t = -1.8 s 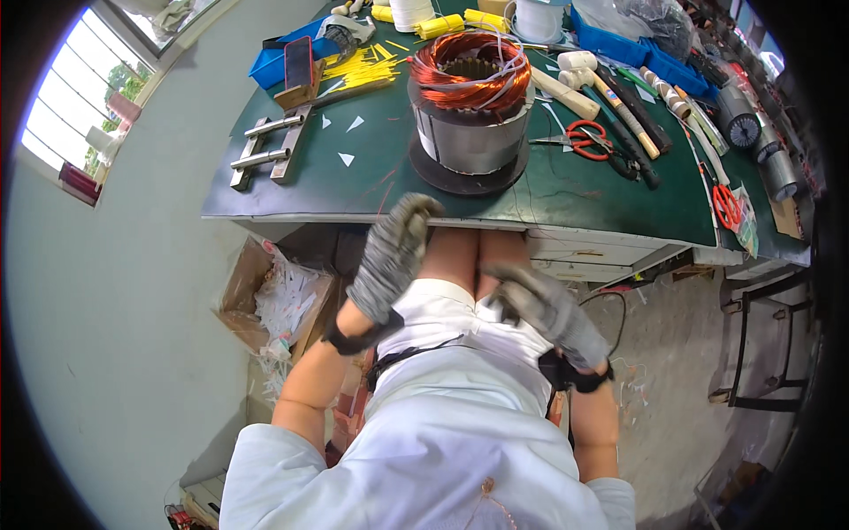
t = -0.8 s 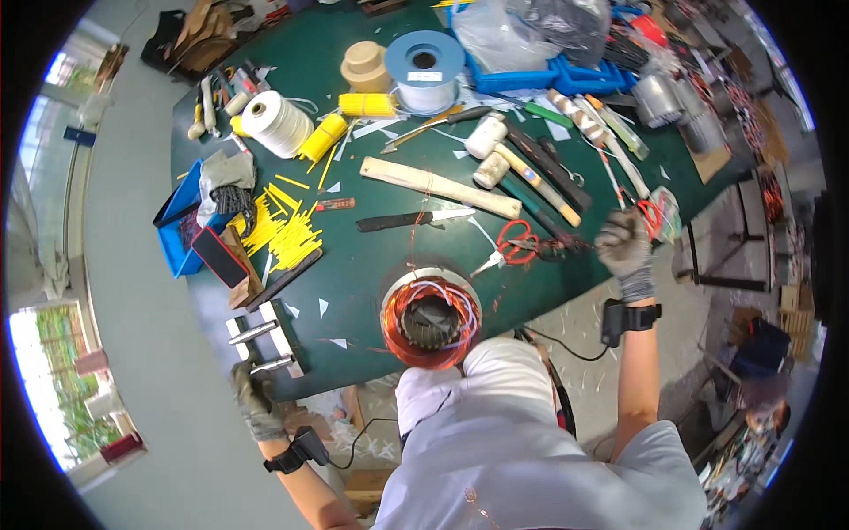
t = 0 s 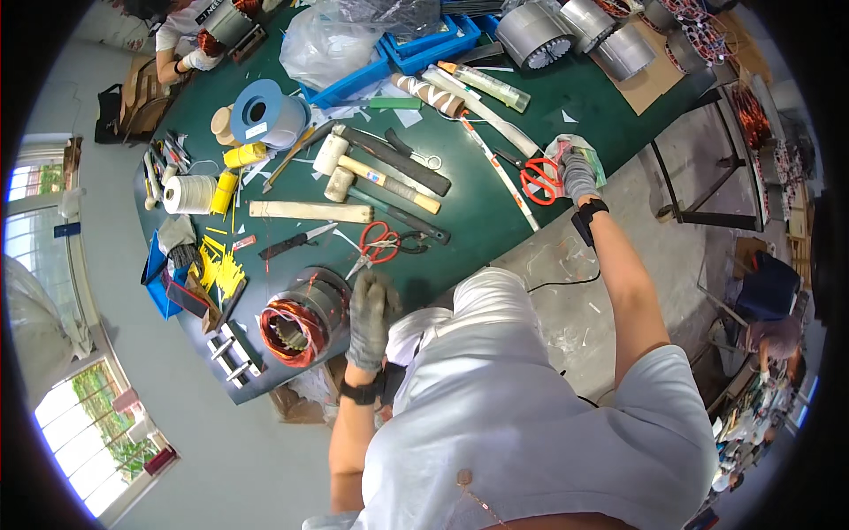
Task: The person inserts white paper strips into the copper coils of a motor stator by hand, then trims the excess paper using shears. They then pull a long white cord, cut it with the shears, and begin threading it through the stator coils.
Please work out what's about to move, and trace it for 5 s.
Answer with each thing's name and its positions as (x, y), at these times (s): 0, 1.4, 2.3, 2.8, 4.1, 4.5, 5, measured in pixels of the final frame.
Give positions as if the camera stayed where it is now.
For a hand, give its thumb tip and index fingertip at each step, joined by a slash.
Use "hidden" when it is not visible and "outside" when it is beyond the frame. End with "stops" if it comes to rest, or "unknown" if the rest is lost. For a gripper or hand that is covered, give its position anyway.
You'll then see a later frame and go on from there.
large red-handled shears: (533, 175) (533, 175) (533, 175) (533, 175) (525, 177) (542, 160) (523, 205)
long white cord: hidden (317, 204) (477, 390) (448, 236) (444, 245) (454, 245) (480, 165)
cardboard tube spool of white cord: (427, 93) (447, 120) (437, 101) stops
left hand: (382, 284)/(390, 285) (258, 372)/(255, 354) outside outside (425, 228)/(427, 236) (443, 185)/(450, 193) (474, 156)/(476, 169)
right hand: (564, 158)/(567, 154) (439, 18)/(444, 28) outside outside (545, 188)/(529, 158) (542, 165)/(536, 140) (525, 190)/(501, 208)

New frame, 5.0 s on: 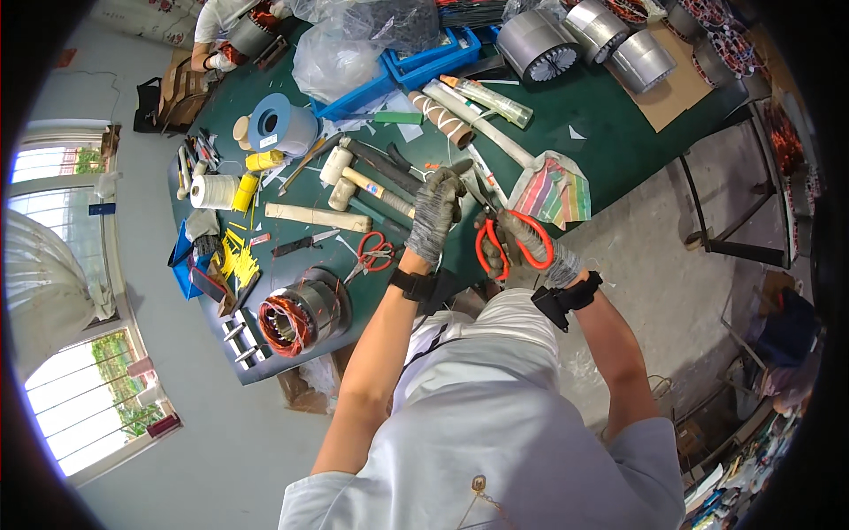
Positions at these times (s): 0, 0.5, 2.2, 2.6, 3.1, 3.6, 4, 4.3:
large red-handled shears: (501, 229) (476, 205) hidden hidden hidden (484, 203) stops
long white cord: (462, 185) (413, 291) (396, 296) (392, 304) (388, 308) (380, 328) (453, 289) (586, 275)
left hand: (455, 177)/(459, 189) (373, 171)/(376, 166) (372, 284)/(363, 278) (377, 290)/(363, 281) (372, 300)/(362, 287) (348, 316)/(352, 288) (223, 358)/(212, 324) (319, 210)/(333, 182)
right hand: (503, 214)/(480, 230) (491, 213)/(498, 185) (380, 277)/(375, 260) (375, 281)/(371, 264) (376, 289)/(372, 272) (382, 273)/(370, 267) (664, 186)/(656, 185) (679, 256)/(687, 247)

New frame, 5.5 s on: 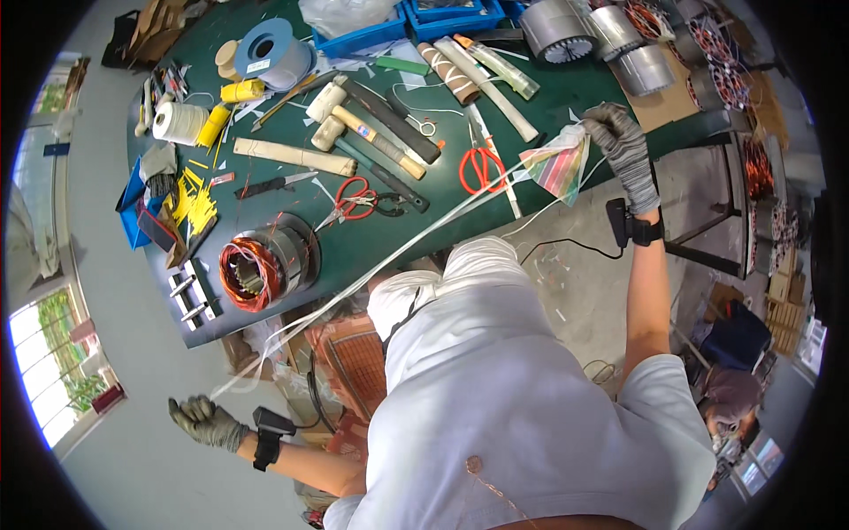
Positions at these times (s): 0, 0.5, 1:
long white cord: (405, 248) (387, 336) (396, 238)
left hand: (175, 407)/(170, 393) (221, 423)/(221, 413) (403, 256)/(404, 247)
right hand: (588, 130)/(587, 122) (560, 122)/(557, 124) (383, 169)/(370, 180)

